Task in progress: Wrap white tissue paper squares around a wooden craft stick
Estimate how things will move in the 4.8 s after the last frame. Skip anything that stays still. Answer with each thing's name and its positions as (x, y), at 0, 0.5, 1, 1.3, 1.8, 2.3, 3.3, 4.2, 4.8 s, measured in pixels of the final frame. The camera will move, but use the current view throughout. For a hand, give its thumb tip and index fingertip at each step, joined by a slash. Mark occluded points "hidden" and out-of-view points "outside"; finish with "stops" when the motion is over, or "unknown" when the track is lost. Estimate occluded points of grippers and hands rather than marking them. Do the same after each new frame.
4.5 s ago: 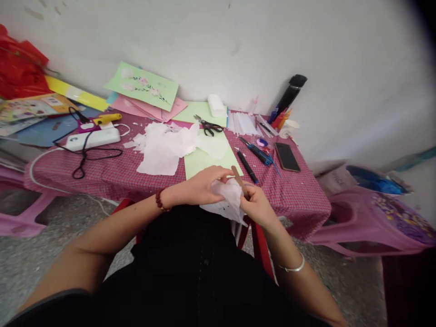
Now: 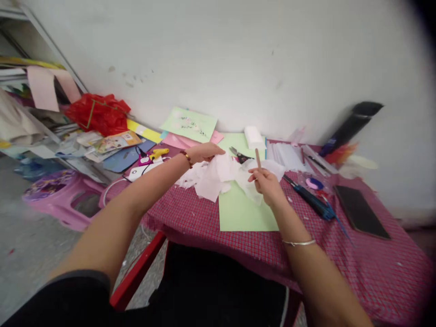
flat wooden craft stick: (259, 163) (263, 166) (267, 164) (280, 161) (273, 166) (260, 171) (271, 173) (266, 171) (268, 175)
white tissue square: (215, 177) (231, 177) (232, 177) (233, 178) (255, 183) (243, 198) (251, 215) (246, 200) (239, 216)
left hand: (225, 155)/(220, 157) (243, 131)/(238, 145) unknown
right hand: (254, 171)/(250, 171) (255, 177)/(250, 173) (262, 171)/(256, 173) (271, 168)/(265, 169) (260, 175)/(260, 176) (249, 181)/(250, 184) (255, 186)/(259, 187) (262, 171)/(256, 174) (259, 178)/(254, 179)

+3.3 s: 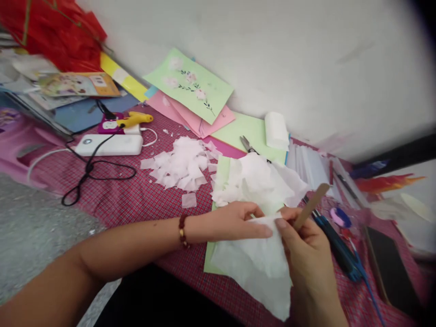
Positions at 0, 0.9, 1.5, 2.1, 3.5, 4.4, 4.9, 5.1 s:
flat wooden craft stick: (309, 209) (305, 206) (306, 215) (302, 219) (296, 224) (298, 218) (289, 219) (336, 222)
white tissue square: (255, 265) (252, 234) (234, 252) (232, 247) (229, 249) (238, 251) (234, 256) (235, 248)
left hand: (270, 236)/(264, 230) (254, 216)/(254, 217) (245, 218)/(244, 225) (247, 217)/(245, 220) (236, 220)/(227, 222) (248, 221)/(244, 226) (242, 226)/(234, 234) (236, 215)/(230, 221)
right hand: (273, 219)/(278, 221) (296, 203)/(283, 204) (286, 211)/(277, 210) (280, 216)/(272, 215) (271, 220)/(262, 220) (272, 213)/(263, 217) (270, 213)/(261, 218) (303, 213)/(292, 217)

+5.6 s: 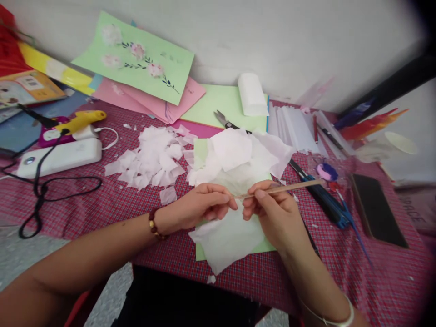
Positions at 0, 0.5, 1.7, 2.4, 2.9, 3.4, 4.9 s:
flat wooden craft stick: (281, 189) (314, 190) (242, 197) (243, 191) (242, 191) (246, 188) (246, 188)
white tissue square: (228, 236) (226, 232) (227, 243) (220, 245) (220, 245) (221, 241) (219, 231)
left hand: (232, 198)/(236, 210) (223, 199)/(220, 203) (232, 216)/(232, 206) (229, 206)/(225, 217) (228, 209)/(221, 211) (229, 206)/(226, 209) (228, 225)/(228, 226)
right hand: (254, 190)/(250, 192) (279, 187)/(275, 189) (231, 210)/(232, 215) (232, 205)/(234, 210) (230, 206)/(235, 212) (232, 207)/(237, 209) (238, 204)/(236, 201)

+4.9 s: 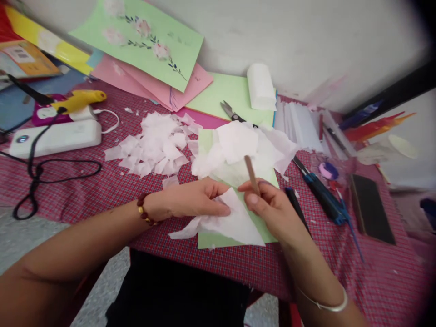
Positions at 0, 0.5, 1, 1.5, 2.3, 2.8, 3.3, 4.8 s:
flat wooden craft stick: (253, 180) (248, 181) (248, 181) (250, 177) (309, 166) (249, 177) (256, 181) (257, 186)
white tissue square: (225, 221) (218, 219) (218, 222) (219, 221) (245, 197) (218, 228) (219, 225) (220, 207)
left hand: (235, 215)/(234, 217) (231, 196)/(233, 199) (230, 196)/(229, 202) (225, 204)/(228, 205) (226, 184)/(225, 189) (235, 189)/(237, 187) (232, 184)/(229, 195) (233, 186)/(231, 185)
right hand: (245, 196)/(241, 193) (234, 200)/(237, 201) (236, 195)/(237, 202) (239, 191)/(241, 202) (272, 182)/(278, 182) (248, 195)/(237, 192) (240, 192)/(239, 200) (235, 196)/(245, 208)

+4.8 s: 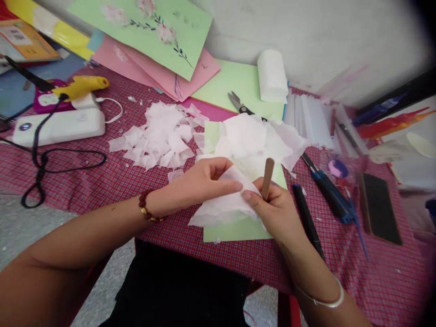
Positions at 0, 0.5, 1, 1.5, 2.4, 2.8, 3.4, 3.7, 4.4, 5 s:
flat wooden craft stick: (266, 182) (291, 167) (303, 182) (301, 183) (304, 188) (305, 189) (313, 195) (302, 197) (301, 198) (315, 189)
white tissue square: (227, 202) (222, 227) (215, 224) (214, 225) (212, 224) (213, 223) (211, 224) (211, 225) (211, 225) (216, 219)
left hand: (243, 182)/(239, 181) (239, 173)/(235, 176) (240, 186)/(243, 191) (241, 188)/(240, 191) (234, 185)/(237, 190) (233, 185)/(238, 189) (232, 186)/(238, 190) (231, 188)/(240, 190) (231, 187)/(239, 188) (232, 184)/(241, 176)
right hand: (243, 192)/(252, 204) (270, 181)/(263, 190) (283, 178)/(269, 181) (274, 180)/(261, 181) (271, 184)/(258, 185) (270, 184)/(256, 185) (274, 186)/(261, 184) (261, 190)/(251, 186) (259, 190)/(249, 186) (277, 180)/(264, 183)

